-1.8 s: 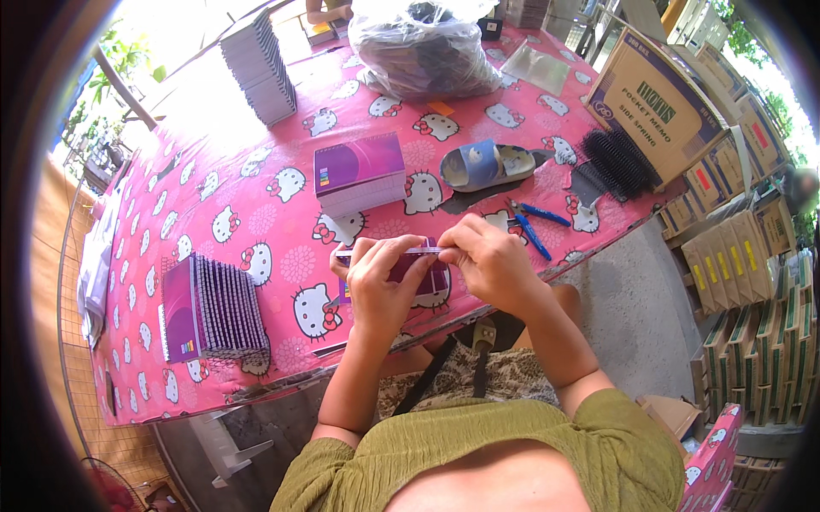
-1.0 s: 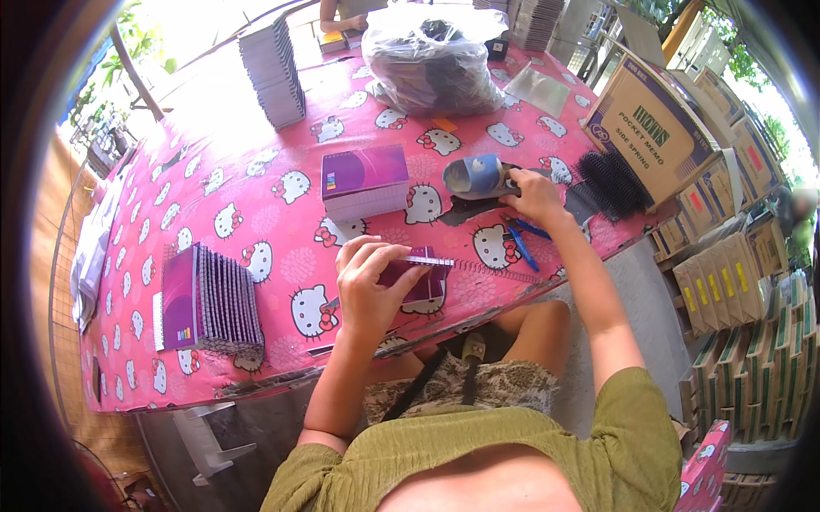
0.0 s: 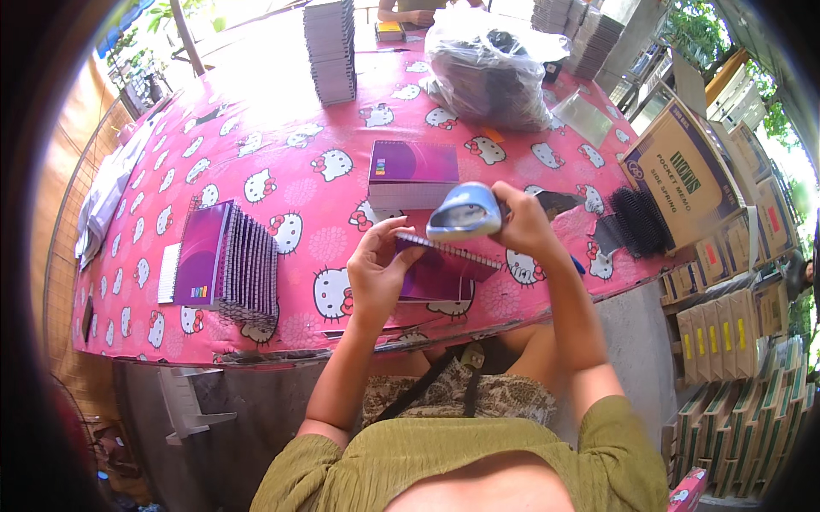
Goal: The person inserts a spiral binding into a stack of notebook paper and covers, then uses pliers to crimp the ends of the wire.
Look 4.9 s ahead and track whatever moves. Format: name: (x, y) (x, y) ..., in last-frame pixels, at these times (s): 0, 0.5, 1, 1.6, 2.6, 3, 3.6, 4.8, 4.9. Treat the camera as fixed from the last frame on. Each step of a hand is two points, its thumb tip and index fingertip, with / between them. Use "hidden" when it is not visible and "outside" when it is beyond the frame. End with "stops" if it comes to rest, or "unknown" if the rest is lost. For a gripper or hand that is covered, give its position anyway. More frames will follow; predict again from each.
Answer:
blue slide sandal: (465, 212) (538, 182) (536, 191) stops
blue-handled pliers: (577, 265) (577, 265) (556, 262) (481, 313) (539, 247) (536, 250) (551, 249) stops
purple notebook: (442, 261) (445, 269) (442, 263) (441, 261) (164, 260) (202, 245) stops
purple notebook: (433, 289) (433, 289) (433, 289) (433, 289) (433, 289) (433, 289) (434, 271) (451, 268) (448, 269)
black spiral coil: (451, 251) (458, 256) (458, 271) (457, 266) (178, 250) (222, 247) stops
black spiral coil: hidden hidden hidden hidden hidden hidden hidden (611, 221) (582, 227)
left hand: (418, 248)/(405, 219) (419, 248)/(415, 234) (441, 294)/(427, 278) (441, 286)/(432, 270) (165, 171)/(177, 175) (216, 229)/(213, 185) (407, 280)/(378, 227) (462, 275)/(456, 263) (459, 277)/(454, 264)
right hand: (487, 233)/(486, 210) (552, 202)/(565, 185) (549, 271)/(555, 253) (478, 337)/(484, 298) (537, 257)/(549, 237) (511, 254)/(543, 226) (449, 281)/(473, 264) (606, 222)/(605, 210) (576, 239)/(568, 222)

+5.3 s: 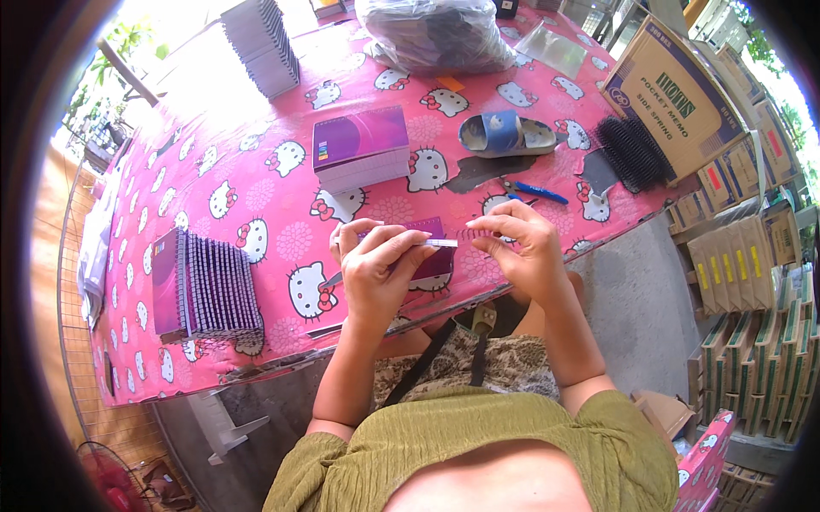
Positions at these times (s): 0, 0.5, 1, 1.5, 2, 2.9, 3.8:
blue slide sandal: (506, 133) (506, 133) (506, 133) (503, 114) (469, 191) (455, 145) (519, 143)
blue-handled pliers: (528, 192) (528, 192) (528, 192) (528, 192) (528, 192) (528, 192) (434, 285)
purple notebook: (407, 248) (406, 250) (404, 252) (403, 260) (403, 251) (403, 236) (383, 239)
black spiral coil: (480, 236) (456, 239) (476, 239) (483, 252) (471, 244) (413, 218) (407, 232)
left hand: (426, 249)/(418, 235) (427, 250)/(417, 234) (425, 252)/(418, 237) (427, 254)/(409, 235) (419, 253)/(396, 219) (368, 236)/(358, 215) (399, 266)/(395, 260)
right hand: (476, 244)/(475, 223) (457, 245)/(458, 234) (469, 207)/(466, 195) (516, 139)/(528, 106) (484, 221)/(484, 205) (473, 166)/(473, 144) (445, 295)/(449, 260)

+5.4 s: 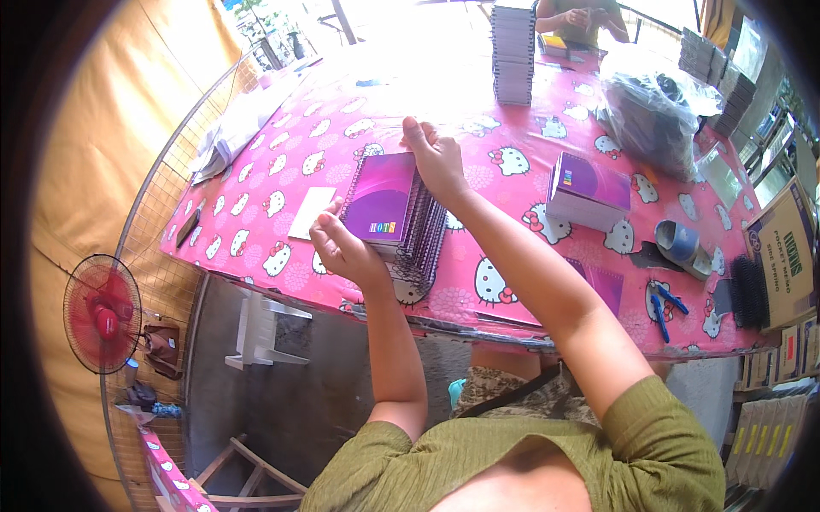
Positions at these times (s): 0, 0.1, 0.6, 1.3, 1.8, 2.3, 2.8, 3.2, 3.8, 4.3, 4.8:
blue slide sandal: (683, 248) (683, 248) (683, 248) (683, 248) (683, 248) (683, 248) (683, 248) (683, 248) (683, 248) (686, 244) (691, 285)
purple notebook: (600, 285) (600, 285) (600, 285) (577, 289) (592, 284) (586, 281) (591, 286) (586, 290) (585, 291) (605, 295) (604, 289)
black spiral coil: hidden hidden hidden hidden (727, 277) (654, 284) (634, 303) (633, 303) (614, 297) (641, 309) (639, 308)
left hand: (319, 216)/(338, 206) (329, 212)/(343, 205) (298, 320)/(292, 278) (571, 289)/(579, 243) (600, 286)/(601, 277) (605, 288)/(602, 274) (611, 292)/(606, 277) (606, 297)/(605, 282) (605, 298)/(607, 284) (615, 298)/(613, 281) (612, 299)/(616, 267)
right hand: (406, 117)/(403, 150) (406, 113)/(402, 149) (622, 260)/(631, 257) (587, 298)/(605, 291) (723, 274)/(727, 272) (654, 292)/(655, 281) (634, 309)/(638, 294) (627, 298)/(634, 290) (621, 296)/(628, 284) (683, 267)/(689, 257) (659, 297)/(660, 278)

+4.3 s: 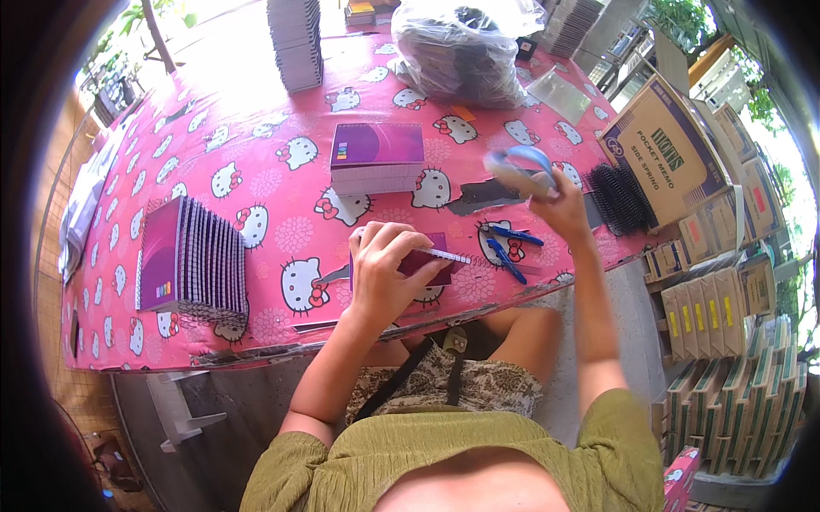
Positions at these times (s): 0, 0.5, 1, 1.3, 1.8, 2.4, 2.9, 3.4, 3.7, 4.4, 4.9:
blue slide sandal: (523, 173) (532, 217) (489, 202) (430, 201) (528, 180) stops
blue-handled pliers: (506, 244) (506, 244) (506, 244) (506, 244) (506, 244) (442, 280) (439, 299) (523, 248) stops
purple notebook: (425, 261) (421, 256) (421, 247) (424, 250) (394, 229) (388, 211) (381, 225) (306, 284) (162, 229) (158, 252) (158, 252)
purple notebook: (433, 274) (433, 274) (433, 274) (433, 274) (433, 274) (433, 274) (433, 274) (433, 274) (433, 274) (433, 274) (407, 264)
black spiral coil: (477, 262) (473, 262) (434, 239) (429, 239) (401, 220) (400, 210) (410, 218) (267, 215) (195, 217) (177, 246) (177, 246)
left hand: (437, 261)/(425, 246) (434, 264)/(422, 229) (393, 241)/(377, 212) (379, 238)/(377, 220) (391, 246)/(376, 233) (395, 240)/(375, 241) (400, 259)/(392, 257) (340, 297)/(315, 278) (123, 324)/(123, 289) (134, 308)/(142, 279) (366, 273)/(328, 239)
right hand: (524, 199)/(531, 185) (495, 243)/(491, 221) (467, 228)/(462, 209) (458, 218)/(449, 192) (495, 243)/(533, 213) (448, 303)/(450, 256) (458, 293)/(439, 291) (342, 313)/(289, 261) (176, 178)/(180, 161) (241, 214)/(245, 167) (439, 260)/(462, 248)

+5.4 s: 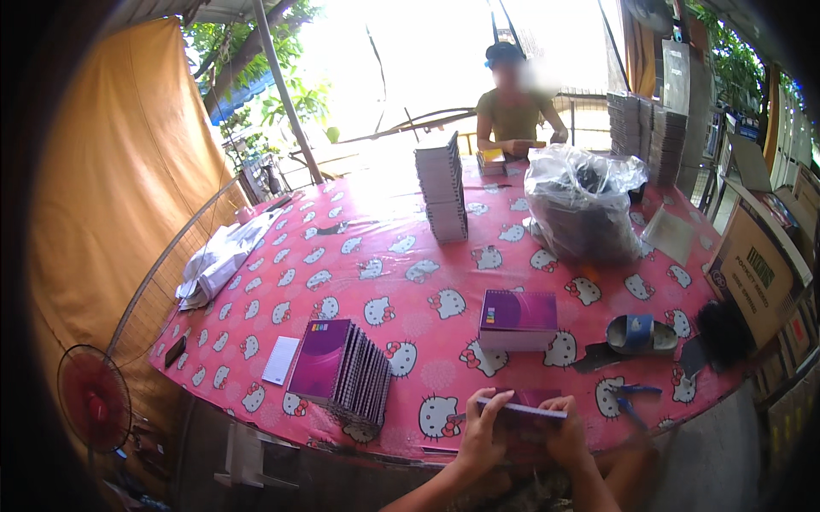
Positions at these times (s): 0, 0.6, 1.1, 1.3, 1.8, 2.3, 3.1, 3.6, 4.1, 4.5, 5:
blue slide sandal: (642, 335) (642, 335) (642, 335) (642, 335) (642, 335) (642, 335) (642, 335) (642, 335) (642, 335) (639, 331) (622, 389)
purple notebook: (523, 416) (522, 399) (526, 394) (523, 394) (521, 401) (519, 402) (524, 402) (526, 402) stops
black spiral coil: hidden hidden (710, 318) (663, 332) (568, 403) (564, 405) (558, 403) (557, 401) (579, 405) (578, 404) (572, 413)
left hand: (504, 425)/(510, 390) (526, 404)/(529, 396) (533, 396)/(537, 387) (535, 397)/(536, 379) (542, 405)/(541, 394) (544, 409)/(545, 397) (538, 406)/(535, 396) (539, 404)/(537, 394) (543, 405)/(538, 396) (550, 408)/(543, 392) (544, 411)/(539, 383)
right hand: (534, 420)/(552, 411) (614, 387)/(628, 371) (701, 333)/(704, 328) (665, 347)/(662, 327) (564, 404)/(569, 395) (559, 408)/(563, 402) (549, 412)/(562, 392) (552, 404)/(561, 395) (593, 376)/(595, 365) (652, 352)/(662, 330) (590, 397)/(595, 374)

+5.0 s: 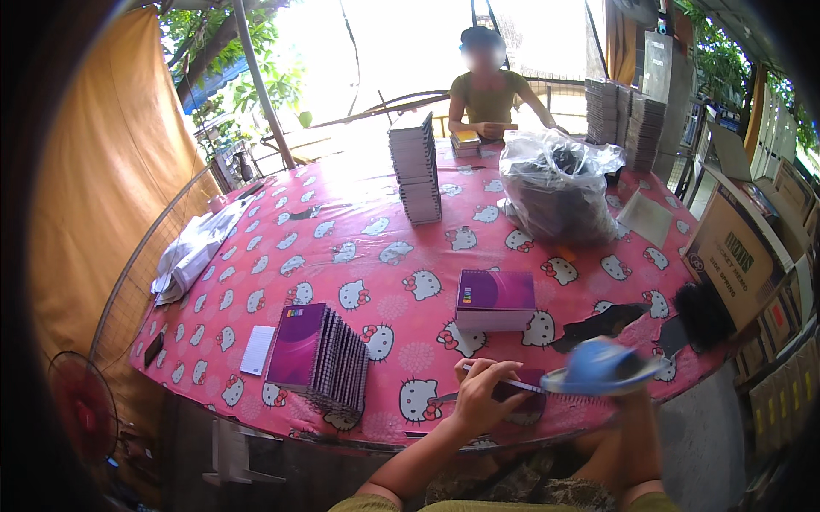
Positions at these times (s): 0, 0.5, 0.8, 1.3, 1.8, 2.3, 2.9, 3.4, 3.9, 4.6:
blue slide sandal: (602, 369) (538, 351) (528, 340) (529, 357) (606, 296) (604, 316) stops
purple notebook: (512, 387) (506, 386) (506, 384) (502, 386) (512, 384) (496, 382) (493, 385) (503, 372) (492, 389) (488, 384)
black spiral coil: (553, 394) (517, 377) (511, 380) (505, 381) (515, 371) (494, 370) (499, 377) (499, 390) (504, 381) (488, 375)
left hand: (525, 393)/(519, 365) (481, 377)/(473, 356) (468, 376)/(467, 357) (465, 378)/(466, 361) (469, 372)/(468, 353) (484, 377)/(481, 361) (486, 380)/(485, 374) (486, 401)/(487, 391) (486, 390)/(481, 375) (485, 384)/(476, 363)
right hand: (571, 378)/(575, 355) (548, 358)/(557, 342) (536, 353)/(542, 335) (526, 367)/(528, 345) (615, 322)/(627, 305) (504, 372)/(504, 361) (506, 384)/(506, 369) (507, 396)/(507, 386) (507, 385)/(504, 371) (501, 379)/(497, 370)

